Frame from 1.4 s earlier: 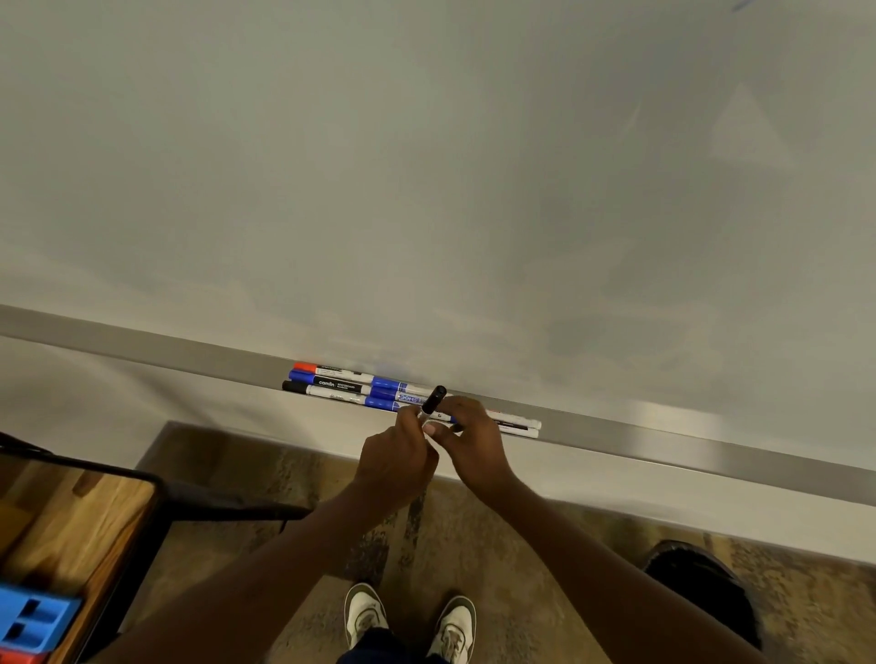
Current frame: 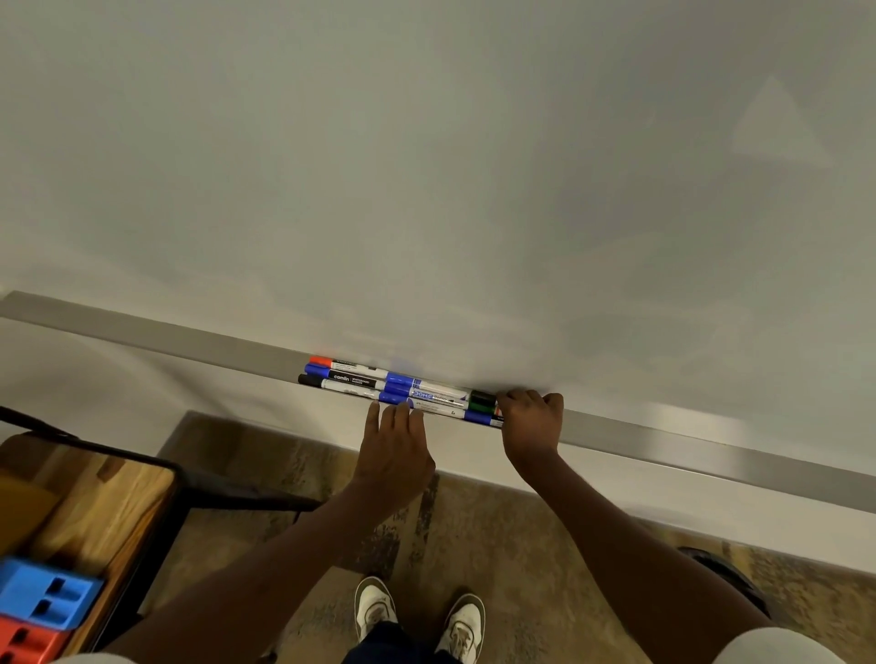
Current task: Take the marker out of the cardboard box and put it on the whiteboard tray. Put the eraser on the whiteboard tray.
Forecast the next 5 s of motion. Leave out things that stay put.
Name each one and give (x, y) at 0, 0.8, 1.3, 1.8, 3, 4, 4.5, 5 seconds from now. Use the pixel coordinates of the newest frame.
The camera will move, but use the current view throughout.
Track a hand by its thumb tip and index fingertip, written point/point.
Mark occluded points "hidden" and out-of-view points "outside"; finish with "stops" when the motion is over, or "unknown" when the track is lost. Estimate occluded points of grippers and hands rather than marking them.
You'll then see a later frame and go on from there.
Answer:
red whiteboard eraser: (23, 643) (23, 643) (23, 643) (23, 643) (24, 647) (148, 502) (250, 362) (275, 358)
left hand: (424, 462)/(410, 426) (422, 449)/(391, 392) (298, 477)/(236, 435) (77, 619)/(6, 610) outside (112, 537)/(103, 486) (235, 394)/(224, 353) (258, 370)/(248, 347)
right hand: (515, 440)/(508, 427) (484, 430)/(489, 415) (330, 465)/(355, 418) (94, 591)/(118, 512) outside (108, 554)/(116, 505) (253, 383)/(250, 373) (270, 369)/(272, 372)

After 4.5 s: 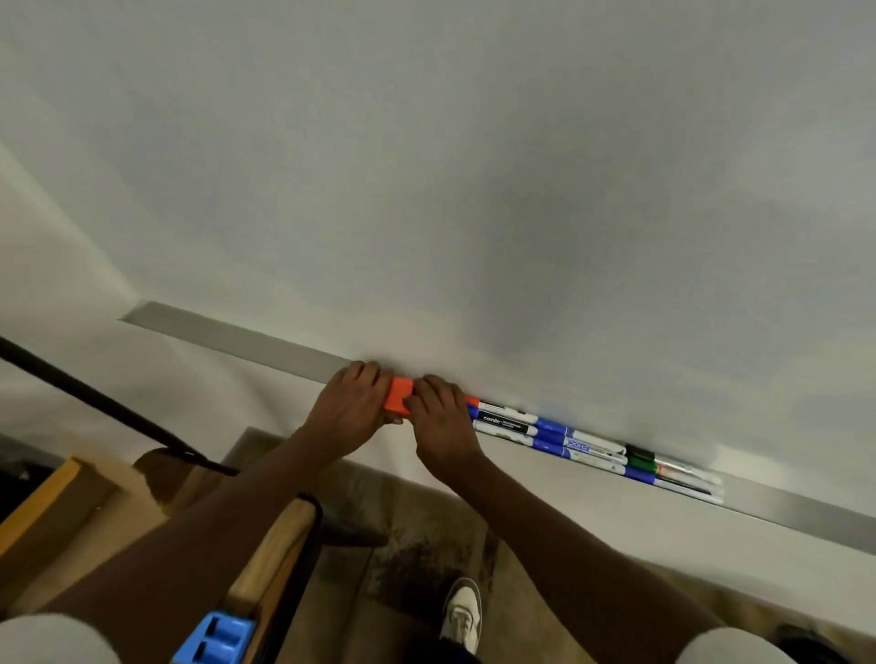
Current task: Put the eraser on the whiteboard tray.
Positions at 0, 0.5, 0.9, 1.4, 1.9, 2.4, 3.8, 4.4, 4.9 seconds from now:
red whiteboard eraser: (400, 396) (416, 391) stops
blue whiteboard eraser: (213, 643) (213, 643) (213, 643) (213, 643) (213, 643) (204, 641) (579, 499) (802, 509) (809, 512)
left hand: (394, 430)/(381, 385) (412, 405)/(393, 378) (411, 406)/(389, 381) (404, 436)/(400, 391) (317, 523)/(285, 468) outside/(173, 590) (549, 523)/(553, 466) (774, 521)/(768, 474) (769, 538)/(774, 495)
right hand: (426, 422)/(415, 409) (426, 406)/(423, 408) (430, 408)/(425, 410) (441, 414)/(435, 407) (312, 536)/(335, 474) outside/(222, 587) (598, 573)/(588, 498) (837, 561)/(824, 511) (837, 558)/(839, 516)

